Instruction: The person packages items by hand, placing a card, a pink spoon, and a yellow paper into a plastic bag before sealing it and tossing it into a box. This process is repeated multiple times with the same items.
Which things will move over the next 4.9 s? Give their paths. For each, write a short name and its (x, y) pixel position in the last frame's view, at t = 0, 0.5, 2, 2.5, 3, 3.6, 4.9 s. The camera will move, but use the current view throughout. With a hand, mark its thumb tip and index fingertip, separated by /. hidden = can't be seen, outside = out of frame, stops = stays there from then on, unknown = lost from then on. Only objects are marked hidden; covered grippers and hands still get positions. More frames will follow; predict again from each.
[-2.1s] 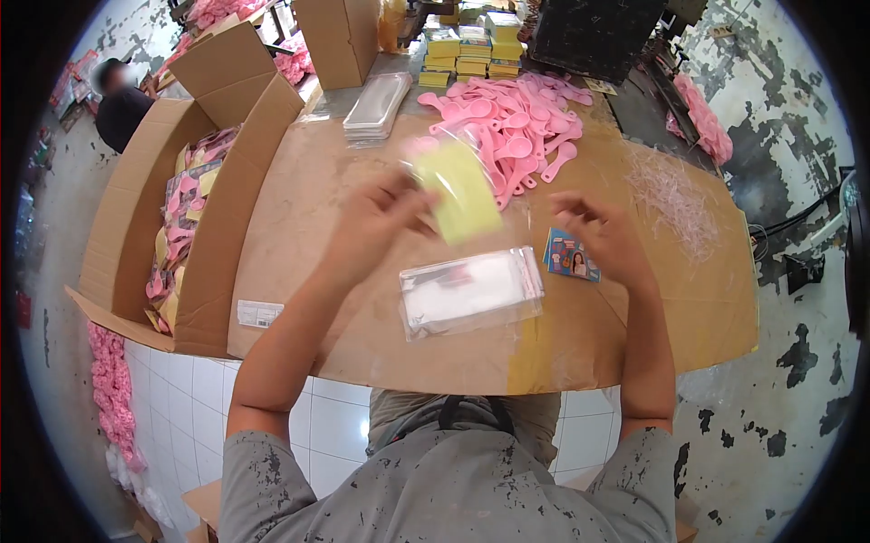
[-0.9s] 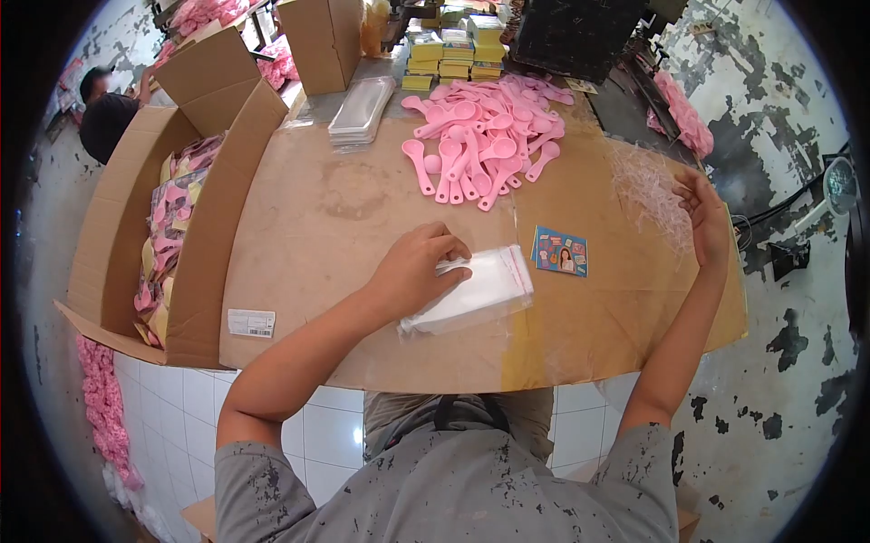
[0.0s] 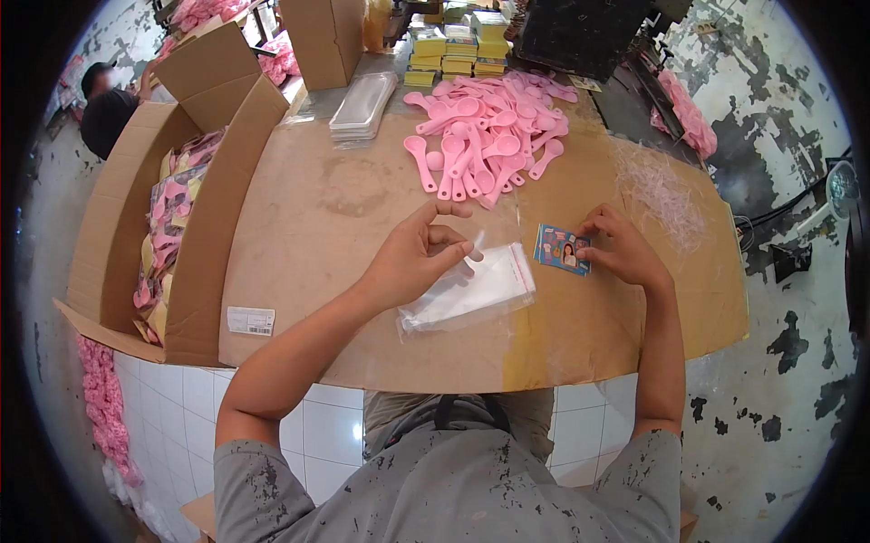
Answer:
blue picture card with yellow back: (563, 248) (567, 223) (454, 270) (456, 268) (458, 267) (451, 265) (477, 273)
clear plastic bag: (465, 276) (472, 269) (459, 264) (467, 258) (465, 260) (453, 262) (459, 266)
pink plastic spoon: hidden hidden (498, 184) (498, 190) (476, 214) (524, 187) (474, 293)
left hand: (466, 248)/(467, 223) (474, 253)/(475, 217) (465, 243)/(473, 224) (465, 239)/(474, 221) (464, 239)/(472, 220) (467, 249)/(470, 211) (470, 255)/(483, 207)
right hand: (582, 258)/(581, 236) (583, 227)/(582, 209) (521, 191)/(513, 180) (516, 208)/(511, 190) (499, 225)/(470, 196) (533, 178)/(546, 137) (511, 226)/(502, 206)

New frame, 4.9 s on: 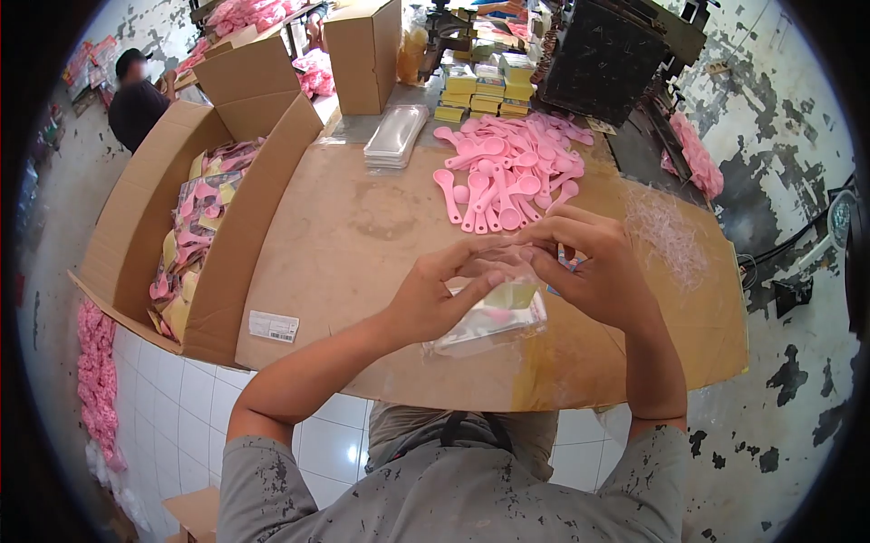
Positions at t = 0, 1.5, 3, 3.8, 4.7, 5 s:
blue picture card with yellow back: (506, 293) (492, 299) (502, 295) (328, 121) hidden hidden
clear plastic bag: (495, 285) (488, 297) (500, 296) (341, 120) hidden hidden
pink plastic spoon: (498, 314) (484, 327) (501, 331) (374, 114) hidden hidden
left hand: (495, 281)/(509, 239) (486, 259)/(492, 250) (487, 270)/(495, 257) (325, 148)/(340, 130) (485, 274)/(487, 249) (489, 271)/(490, 239)
right hand: (533, 257)/(527, 240) (560, 279)/(554, 256) (531, 268)/(521, 251) (581, 243)/(580, 223) (582, 282)/(589, 265) (585, 273)/(589, 248)

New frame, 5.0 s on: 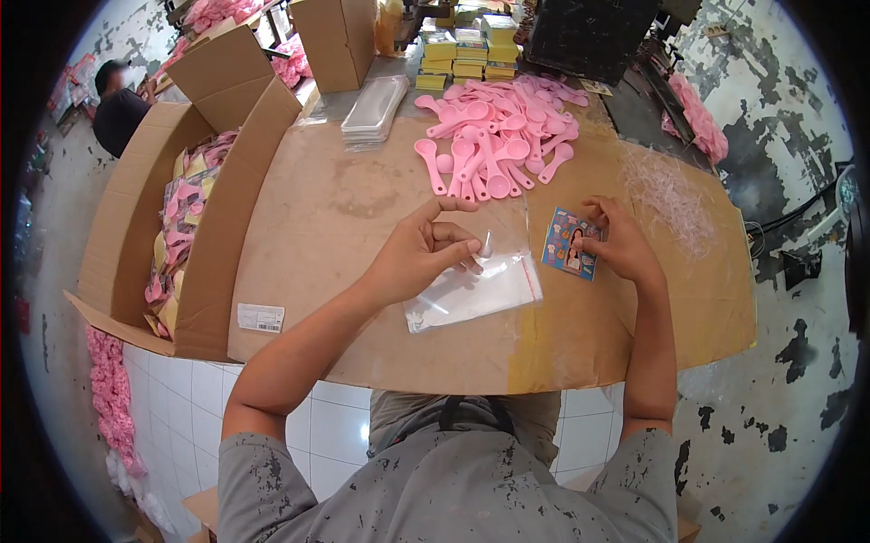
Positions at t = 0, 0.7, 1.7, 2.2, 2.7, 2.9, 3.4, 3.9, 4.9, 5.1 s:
blue picture card with yellow back: (572, 239) (529, 232) (458, 269) (464, 269) (469, 270) (460, 271) (463, 281) (467, 293) (479, 276) (484, 274)
pink plastic spoon: (556, 162) (556, 162) (555, 175) (519, 203) (466, 269) (455, 299) (448, 309) (439, 320) (463, 307) (466, 307)
left hand: (473, 245)/(473, 209) (480, 251)/(476, 212) (475, 246)/(482, 226) (481, 247)/(490, 233) (477, 237)/(490, 222) (477, 249)/(491, 232) (480, 269)/(493, 221) (473, 249)/(480, 205) (471, 238)/(481, 211) (473, 232)/(481, 216)
right hand: (583, 242)/(586, 215) (534, 241)/(536, 207) (565, 185)/(553, 168) (535, 183)/(535, 144) (518, 226)/(509, 195) (509, 224)/(499, 215) (502, 219)/(507, 210) (497, 216)/(496, 198) (693, 212)/(693, 185) (552, 250)/(542, 221)

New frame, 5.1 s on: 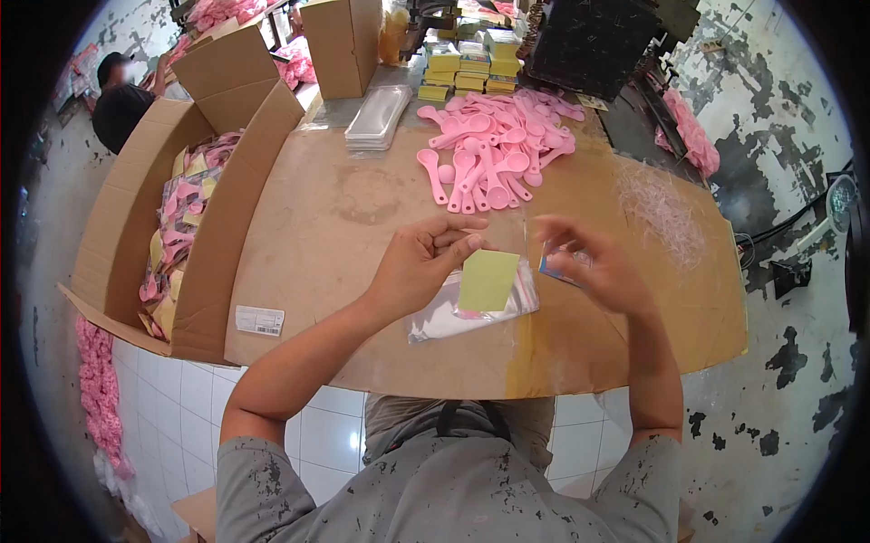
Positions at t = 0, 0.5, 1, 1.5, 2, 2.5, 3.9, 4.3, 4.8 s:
blue picture card with yellow back: (488, 281) (499, 268) (499, 279) (497, 270) (357, 117) (209, 162) stops
clear plastic bag: (485, 282) (497, 271) (498, 281) (496, 277) (368, 127) (208, 168) stops
pink plastic spoon: (470, 312) (483, 303) (485, 313) (485, 309) (396, 145) hidden hidden hidden hidden
blue picture card with yellow back: (557, 265) (557, 265) (557, 265) (557, 265) (557, 265) (567, 257) (576, 261) (572, 257) (548, 238)
left hand: (477, 241)/(484, 225) (471, 243)/(481, 231) (471, 246)/(483, 240) (471, 243)/(481, 232) (345, 151)/(358, 135) (476, 281)/(475, 259) (474, 275)/(474, 267) (474, 255)/(477, 247) (484, 260)/(484, 230)
right hand: (552, 259)/(543, 232) (524, 243)/(516, 230) (531, 250)/(520, 245) (518, 267)/(508, 238) (561, 230)/(554, 206) (574, 258)/(575, 242) (574, 250)/(585, 234) (581, 261)/(591, 243) (548, 253)/(546, 225)

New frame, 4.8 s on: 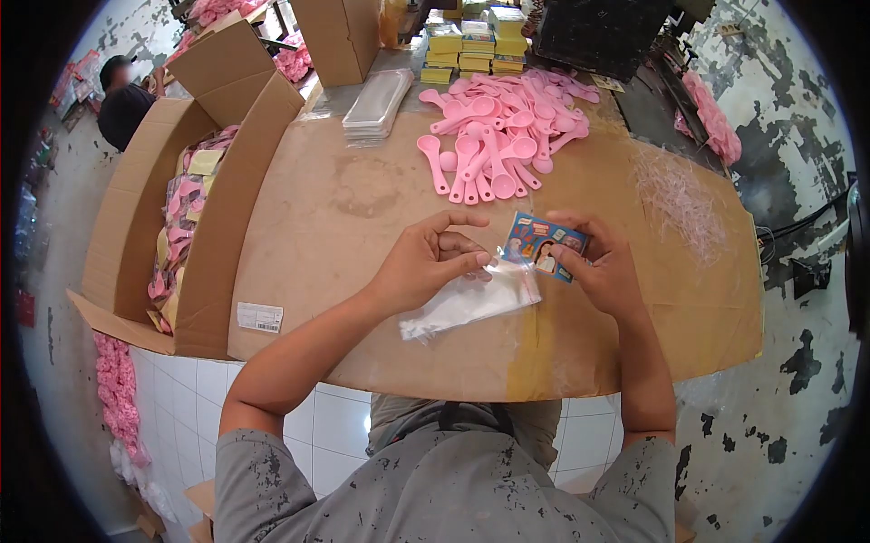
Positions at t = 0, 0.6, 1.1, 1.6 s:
blue picture card with yellow back: (545, 242) (534, 250) (528, 269) (520, 253)
right hand: (553, 251)/(552, 219) (551, 255)/(546, 227) (550, 269)/(537, 245) (549, 255)/(545, 231)

